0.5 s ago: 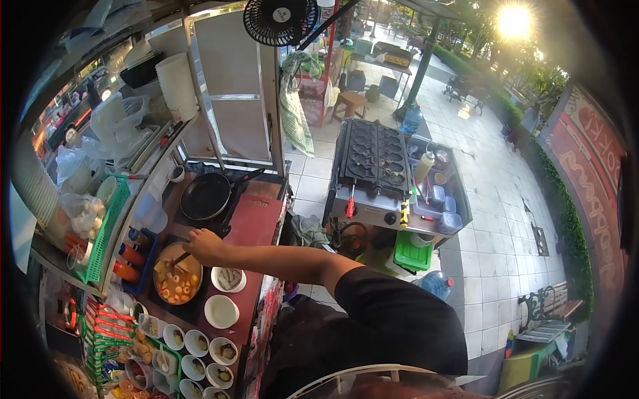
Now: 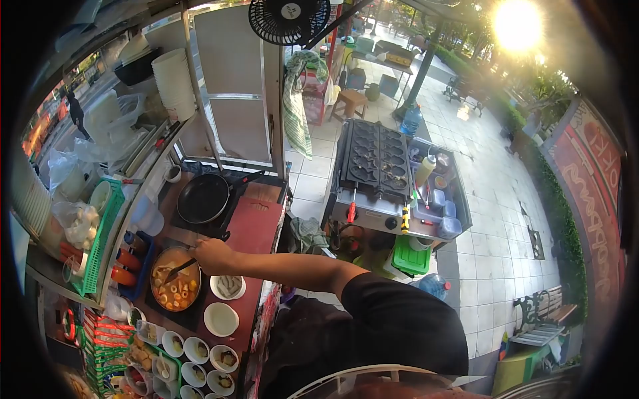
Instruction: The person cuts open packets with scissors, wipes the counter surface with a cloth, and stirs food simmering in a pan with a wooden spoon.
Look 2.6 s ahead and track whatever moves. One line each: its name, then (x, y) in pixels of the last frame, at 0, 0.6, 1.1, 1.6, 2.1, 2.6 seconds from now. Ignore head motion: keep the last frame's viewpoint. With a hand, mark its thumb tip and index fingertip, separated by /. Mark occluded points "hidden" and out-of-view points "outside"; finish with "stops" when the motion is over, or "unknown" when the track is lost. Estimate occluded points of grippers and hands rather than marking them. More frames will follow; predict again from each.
wooden spoon: (181, 268) (182, 266) (184, 268) (164, 268) (155, 261) (151, 262)
left hand: (268, 333)/(268, 333) (266, 332)/(266, 333) (266, 339)/(267, 339) (285, 365)/(286, 365) (291, 370)/(294, 372) (289, 370)/(293, 372)
right hand: (203, 262)/(196, 255) (207, 257)/(201, 252) (208, 257)/(203, 253) (179, 250)/(173, 250) (164, 246)/(159, 246) (156, 245)/(154, 243)

